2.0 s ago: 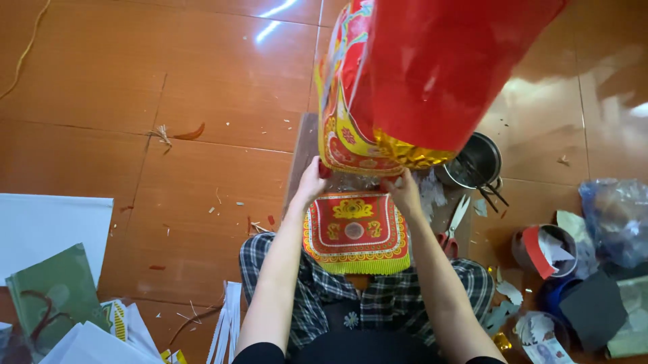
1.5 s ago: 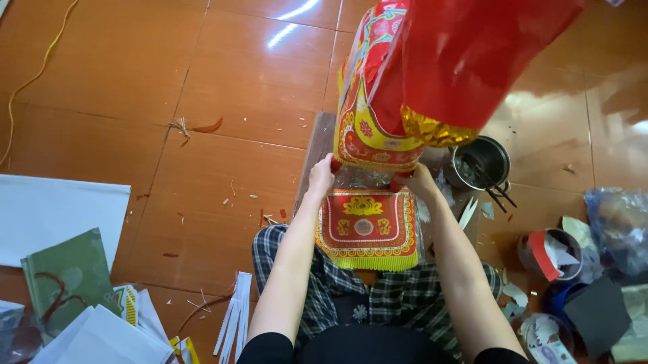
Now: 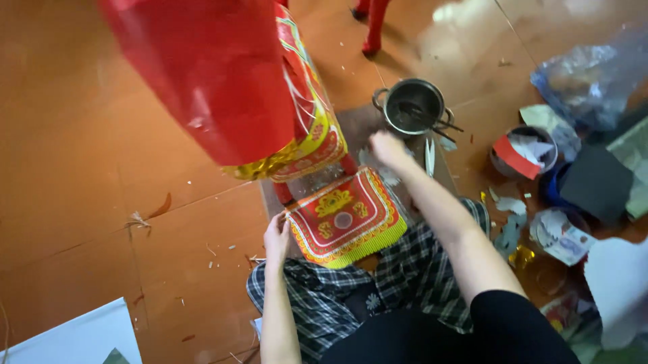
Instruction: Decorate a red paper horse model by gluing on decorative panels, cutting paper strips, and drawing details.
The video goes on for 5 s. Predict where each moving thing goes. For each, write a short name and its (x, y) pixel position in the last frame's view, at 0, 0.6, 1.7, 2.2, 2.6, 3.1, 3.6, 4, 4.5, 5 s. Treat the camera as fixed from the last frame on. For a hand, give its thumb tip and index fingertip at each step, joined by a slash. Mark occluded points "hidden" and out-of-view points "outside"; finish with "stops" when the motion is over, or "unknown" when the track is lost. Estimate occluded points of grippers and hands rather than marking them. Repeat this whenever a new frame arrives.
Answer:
decorated red paper horse: (268, 96) (268, 96) (250, 92) (248, 88) (248, 91) (252, 89) (245, 87) (250, 82) (248, 89) (245, 91)
wooden glue brush: (433, 129) (418, 111) (329, 48) (332, 52) (317, 15) outside (26, 276) (397, 1) outside outside
left hand: (289, 221)/(286, 212) (283, 234)/(282, 228) (223, 123)/(195, 76) (227, 123)/(211, 84) (228, 119)/(210, 77) (233, 126)/(233, 82) (231, 127)/(229, 76) (232, 126)/(216, 75) (232, 137)/(182, 72) (234, 135)/(213, 82)
right hand: (375, 145)/(375, 148) (420, 119)/(420, 120) (395, 70)/(385, 54) (383, 58)/(379, 44) (382, 25)/(374, 13) outside (255, 38)/(252, 46) outside outside outside

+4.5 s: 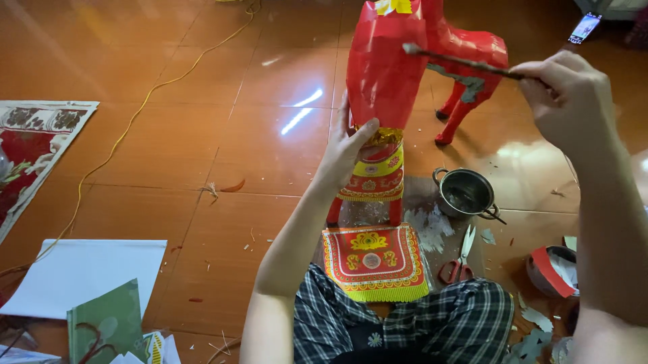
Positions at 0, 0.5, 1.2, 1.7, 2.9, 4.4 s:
decorated red paper horse: (380, 113) (377, 114) (377, 127) (378, 131) (371, 114) (378, 107)
wooden glue brush: (466, 63) (454, 42) (481, 64) (483, 206) (400, 192) (386, 186)
left hand: (374, 124)/(355, 88) (374, 125)/(369, 99) (369, 131)/(364, 111) (339, 185)/(327, 153) (315, 147)/(341, 138) (322, 127)/(347, 123)
right hand: (523, 80)/(515, 67) (513, 68)/(503, 56) (504, 75)/(499, 64) (497, 217)/(494, 221) (397, 223)/(397, 212) (386, 202)/(380, 194)

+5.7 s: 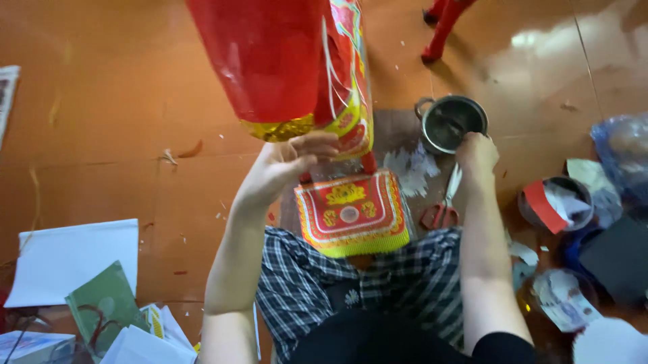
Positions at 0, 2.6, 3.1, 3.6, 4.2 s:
decorated red paper horse: (309, 81) (353, 95) (348, 83) (341, 92) (281, 96)
wooden glue brush: (456, 128) hidden hidden hidden (435, 141)
left hand: (314, 158)/(322, 121) (293, 195)/(288, 175) (293, 191)/(285, 170) (265, 132)/(251, 105) (217, 128)/(218, 113)

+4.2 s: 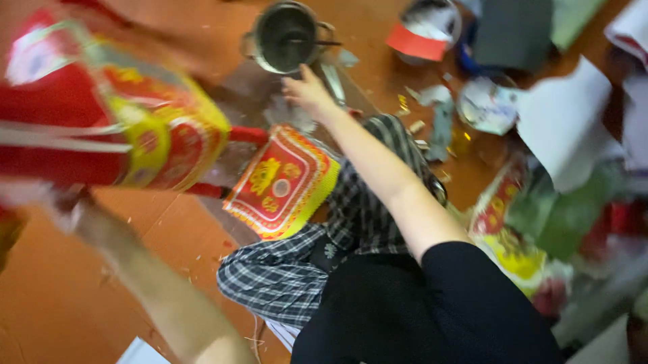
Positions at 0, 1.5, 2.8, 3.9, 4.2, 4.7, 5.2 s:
decorated red paper horse: (116, 116) (174, 139) stops
yellow and white paper strip: hidden outside outside (267, 353) stops
left hand: (78, 195)/(62, 182) (243, 291)/(237, 293) outside outside outside outside outside
right hand: (286, 83)/(293, 65) (312, 139)/(311, 131) (280, 125)/(278, 120) (283, 117)/(279, 110) (274, 117)/(269, 111) (276, 122)/(273, 115) (280, 125)/(275, 119)

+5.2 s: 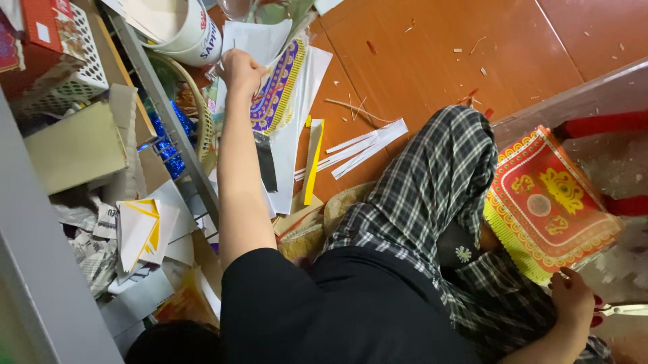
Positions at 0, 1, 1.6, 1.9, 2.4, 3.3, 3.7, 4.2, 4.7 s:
red-handled scissors: (611, 309) (611, 309) (611, 309) (611, 309) (611, 309) (611, 309) (595, 323) (596, 334) (596, 334)
white paper sheet: (314, 81) (290, 43) (477, 232) (521, 310) outside (455, 264) (449, 237) (459, 231) hidden
stack of white and blue papers: (255, 40) hidden (250, 86) stops
left hand: (267, 71)/(259, 70) outside (469, 178)/(472, 171) (417, 244)/(430, 235) (455, 229)/(484, 231) (451, 215)/(469, 201) (445, 199)/(457, 186) (457, 192)/(471, 179) unknown
right hand: (556, 276)/(561, 269) (553, 261)/(557, 253) (527, 250)/(542, 248) (597, 341)/(590, 342) outside (579, 294)/(579, 298) (578, 318)/(574, 320) outside (487, 233)/(502, 191)

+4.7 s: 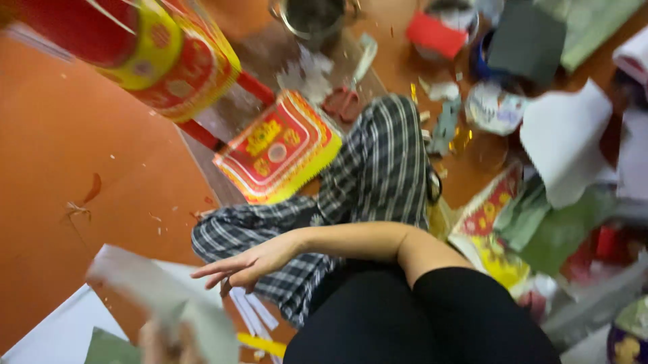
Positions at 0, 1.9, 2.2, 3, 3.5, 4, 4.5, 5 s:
white paper sheet: hidden (239, 247) (237, 254) (237, 258) (254, 257) (251, 253) (262, 254) (266, 255)
black pinking shears: (433, 187) (463, 159) (428, 186) (332, 238) (326, 237) (321, 240) (324, 233) (313, 225)
right hand: (234, 281)/(201, 269) (450, 172)/(457, 147) (404, 200)/(396, 179) (330, 270)/(321, 251) (319, 262)/(314, 252) (314, 259)/(313, 254) (313, 253)/(316, 247) (303, 243)/(309, 238)

